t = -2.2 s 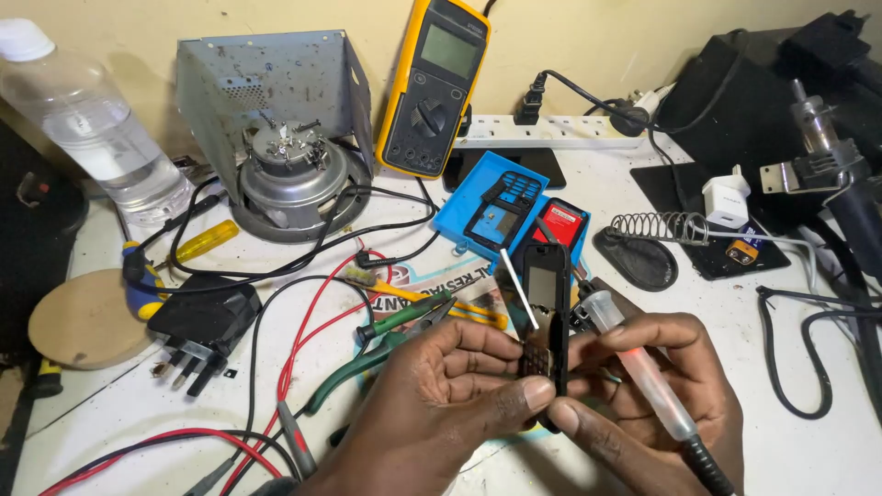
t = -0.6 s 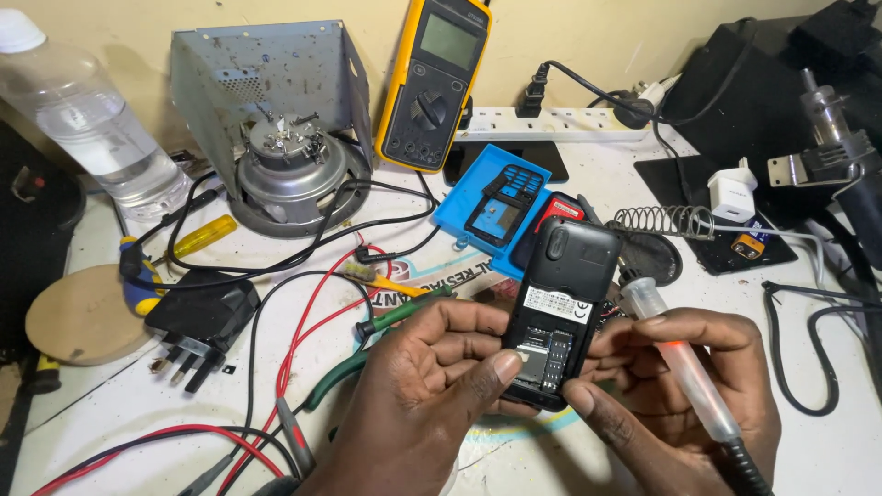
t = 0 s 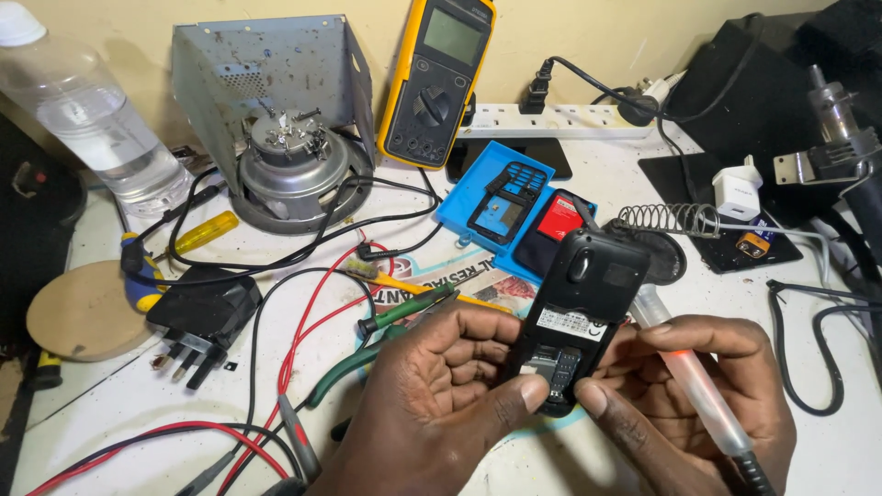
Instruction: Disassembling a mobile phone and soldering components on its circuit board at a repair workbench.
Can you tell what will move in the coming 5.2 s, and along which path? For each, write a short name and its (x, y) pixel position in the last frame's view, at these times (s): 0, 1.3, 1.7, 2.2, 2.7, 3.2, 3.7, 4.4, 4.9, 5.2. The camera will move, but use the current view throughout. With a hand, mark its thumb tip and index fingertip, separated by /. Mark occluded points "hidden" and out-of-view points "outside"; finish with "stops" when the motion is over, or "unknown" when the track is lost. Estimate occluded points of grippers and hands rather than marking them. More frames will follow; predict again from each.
black phone housing: (575, 320) (579, 325) (571, 313) (586, 329) (565, 329) (544, 368) (552, 374) (545, 377) (549, 382) (544, 370)
phone circuit board with screen: hidden hidden hidden (537, 356) (551, 381) (525, 393) (541, 360) (534, 368) (537, 379) (536, 364)
soldering iron with translucent handle: (675, 355) (670, 356) (666, 341) (662, 341) (659, 337) (643, 345) (664, 349) (650, 354) (657, 368) (649, 349)
left hand: (540, 387)/(525, 338) (536, 375)/(531, 349) (538, 374)/(529, 346) (572, 407)/(561, 348) (516, 389)/(538, 357) (537, 396)/(512, 346) (535, 386)/(502, 344) (550, 402)/(535, 327) (554, 409)/(528, 333) (553, 412)/(531, 352)
right hand: (587, 402)/(651, 339) (589, 393)/(644, 338) (580, 375)/(637, 323) (624, 376)/(645, 322) (606, 372)/(639, 322) (602, 378)/(620, 332) (604, 388)/(642, 335) (583, 393)/(630, 348) (581, 404)/(643, 363) (589, 388)/(629, 345)

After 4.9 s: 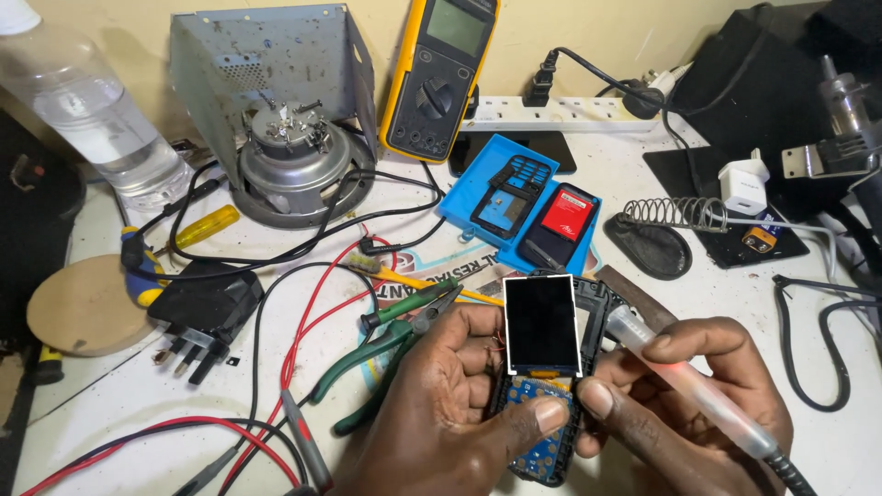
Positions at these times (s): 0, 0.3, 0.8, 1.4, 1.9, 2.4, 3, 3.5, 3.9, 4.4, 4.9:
black phone housing: (554, 380) (549, 369) (514, 350) (521, 354) (530, 361) (522, 357) (526, 350) (534, 346) (562, 339) (555, 344) (539, 358)
phone circuit board with screen: (542, 378) (541, 362) (510, 347) (521, 349) (532, 357) (521, 352) (525, 357) (540, 346) (565, 330) (562, 338) (545, 358)
soldering iron with translucent handle: (664, 366) (656, 348) (645, 355) (678, 368) (665, 355) (643, 347) (622, 346) (643, 337) (664, 323) (710, 310) (715, 330)
left hand: (560, 408)/(532, 330) (558, 411)/(535, 350) (527, 379)/(493, 333) (533, 386)/(519, 325) (541, 395)/(521, 334) (525, 395)/(504, 334) (530, 412)/(513, 334) (544, 384)/(550, 341) (550, 392)/(567, 362) (560, 400)/(554, 371) (553, 391)/(552, 354)
right hand: (586, 403)/(650, 362) (595, 386)/(635, 344) (565, 412)/(620, 347) (576, 409)/(662, 362) (571, 394)/(644, 347) (555, 387)/(623, 339) (551, 391)/(605, 340) (562, 372)/(622, 323) (593, 359)/(650, 304) (602, 367)/(695, 290) (590, 397)/(701, 317)

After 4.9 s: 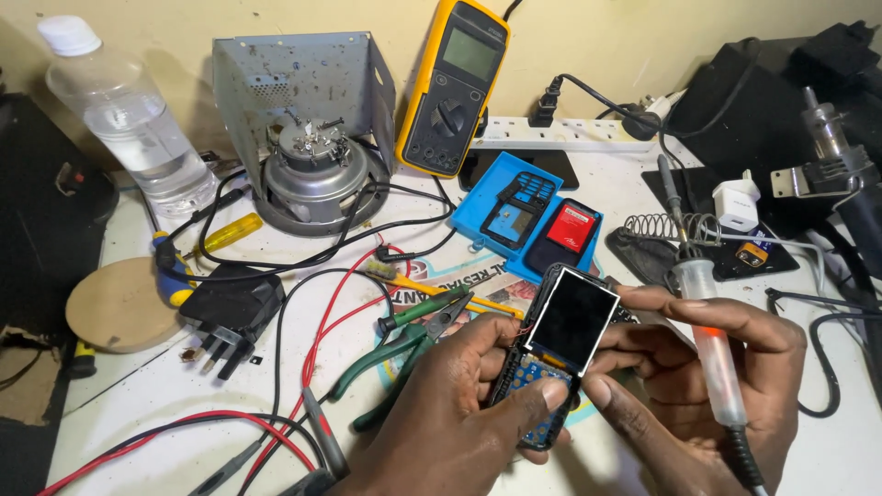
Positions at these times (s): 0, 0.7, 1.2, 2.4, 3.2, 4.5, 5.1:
black phone housing: (547, 358) (542, 344) (556, 365) (522, 322) (501, 301) (489, 293) (496, 294)
phone circuit board with screen: (553, 358) (559, 362) (566, 371) (530, 315) (511, 295) (496, 287) (500, 287)
soldering iron with translucent handle: (707, 331) (725, 332) (712, 320) outside (811, 259) (792, 269) (792, 269)
purple and white precision screwdriver: hidden hidden hidden (624, 363) (624, 363) (648, 336) (675, 348)
left hand: (560, 388)/(558, 356) (561, 387)/(571, 356) (549, 352)/(574, 365) (503, 315)/(514, 317) (479, 307)/(494, 290) (475, 302)/(482, 293) (481, 307)/(489, 305)
right hand: (595, 392)/(695, 320) (606, 394)/(717, 320) (617, 371)/(695, 303) outside/(857, 269) (775, 240)/(761, 272) (610, 340)/(592, 306) (623, 334)/(637, 326)

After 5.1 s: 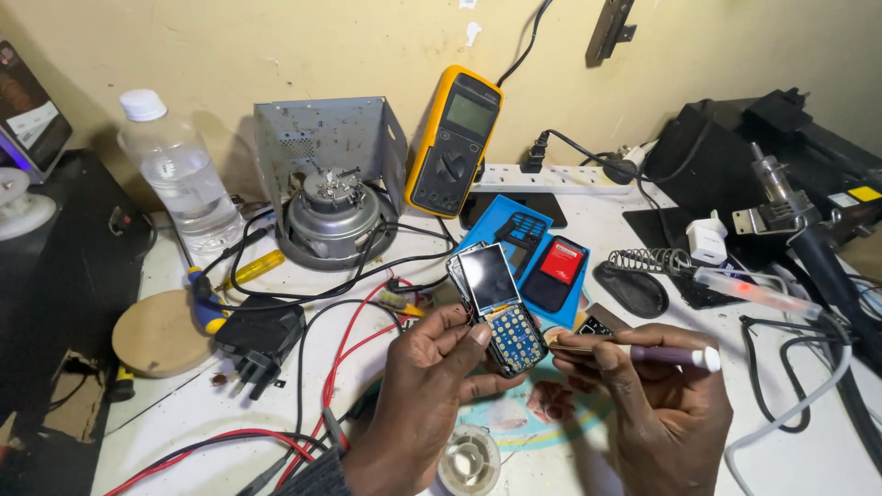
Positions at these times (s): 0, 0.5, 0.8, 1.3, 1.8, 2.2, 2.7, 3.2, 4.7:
black phone housing: (498, 314) (496, 319) (500, 323) (503, 333) (512, 336) (504, 338) (501, 344) (505, 365) (510, 372)
phone circuit board with screen: (502, 309) (503, 313) (504, 317) (505, 324) (509, 331) (502, 324) (508, 339) (534, 337) (570, 347)
purple and white precision screwdriver: (648, 354) (635, 354) (626, 339) (613, 343) (600, 349) (590, 364) (572, 416) (613, 378) (657, 361)
left hand: (486, 326)/(492, 325) (487, 328)/(492, 322) (486, 331)/(493, 324) (491, 333)/(500, 329) (499, 341)/(495, 341) (491, 333)/(493, 329) (495, 345)/(480, 305) (502, 362)/(487, 329) (495, 353)/(495, 313)
right hand: (607, 345)/(618, 339) (596, 353)/(606, 343) (603, 337)/(607, 332) (583, 343)/(587, 340) (578, 337)/(582, 356) (560, 368)/(548, 352) (518, 414)/(539, 350) (565, 362)/(563, 341) (612, 341)/(608, 352)

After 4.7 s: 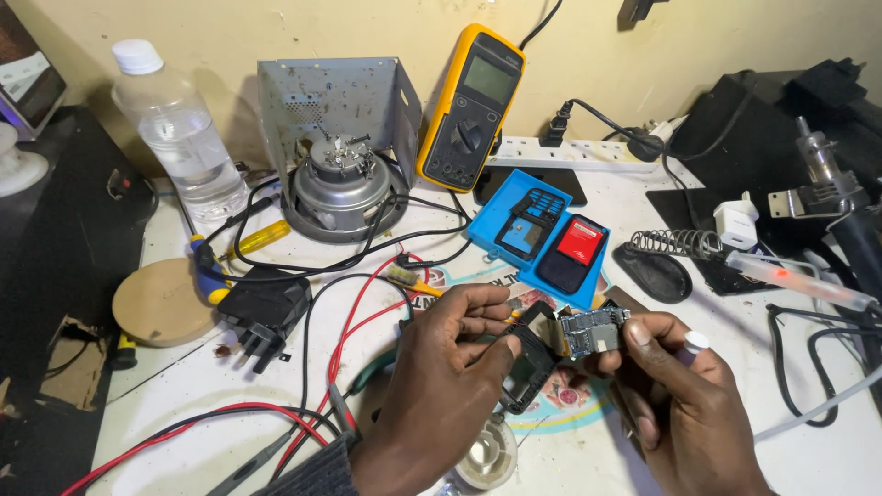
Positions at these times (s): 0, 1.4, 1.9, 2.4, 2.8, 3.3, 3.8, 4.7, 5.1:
black phone housing: (526, 358) (524, 374) (525, 375) (523, 379) (526, 370) (528, 377) (530, 379) (531, 381) (536, 387)
phone circuit board with screen: (590, 333) (541, 352) (535, 358) (530, 360) (538, 356) (544, 358) (546, 358) (551, 359) hidden
purple and white precision screwdriver: (686, 353) (601, 359) (594, 347) (563, 317) (572, 313) (570, 316) (574, 315) (576, 315) (574, 322)
left hand: (512, 338)/(512, 295) (486, 351)/(523, 302) (489, 352)/(524, 303) (492, 351)/(527, 298) (504, 344)/(522, 296) (512, 341)/(525, 298) (524, 344)/(528, 297) (528, 345)/(529, 336) (529, 351)/(528, 345)
right hand: (636, 329)/(631, 341) (553, 378)/(555, 326) (559, 348)/(543, 335) (530, 326)/(553, 342) (538, 317)/(541, 331) (541, 322)/(578, 345) (543, 321)/(559, 337) (548, 322)/(570, 343) (546, 333)/(550, 335)

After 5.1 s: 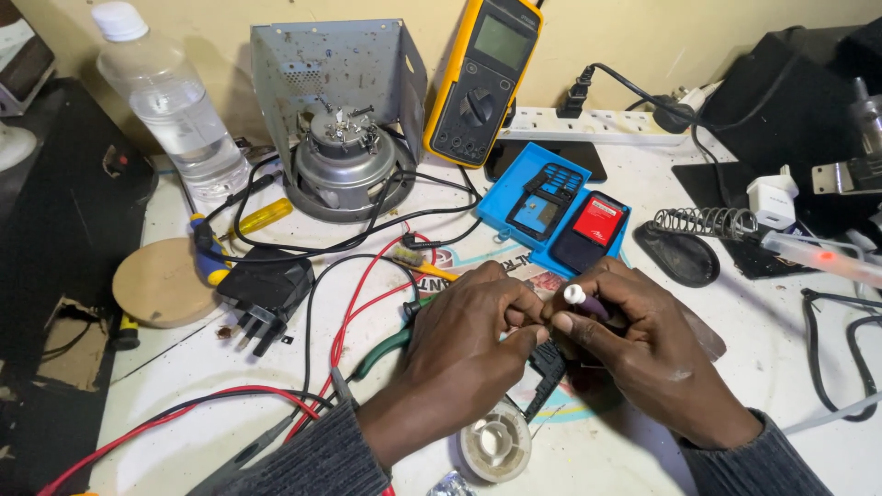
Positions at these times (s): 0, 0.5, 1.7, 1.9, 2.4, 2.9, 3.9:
soldering iron with translucent handle: (825, 258) (825, 258) (825, 258) (825, 258) (825, 258) (828, 259) (848, 268)
purple and white precision screwdriver: (588, 304) (596, 352) (646, 418) (633, 454) (641, 472) stops
left hand: (540, 334)/(538, 328) (534, 336)/(533, 337) (520, 340)/(521, 341) (522, 339)/(523, 345) (532, 340)/(523, 345) (533, 344)/(525, 344) (521, 335)/(537, 318)
right hand: (558, 316)/(563, 317) (569, 345)/(552, 329) (639, 424)/(608, 400) (638, 461)/(601, 432) (720, 383)/(720, 356) (869, 264)/(864, 230) (633, 344)/(656, 386)

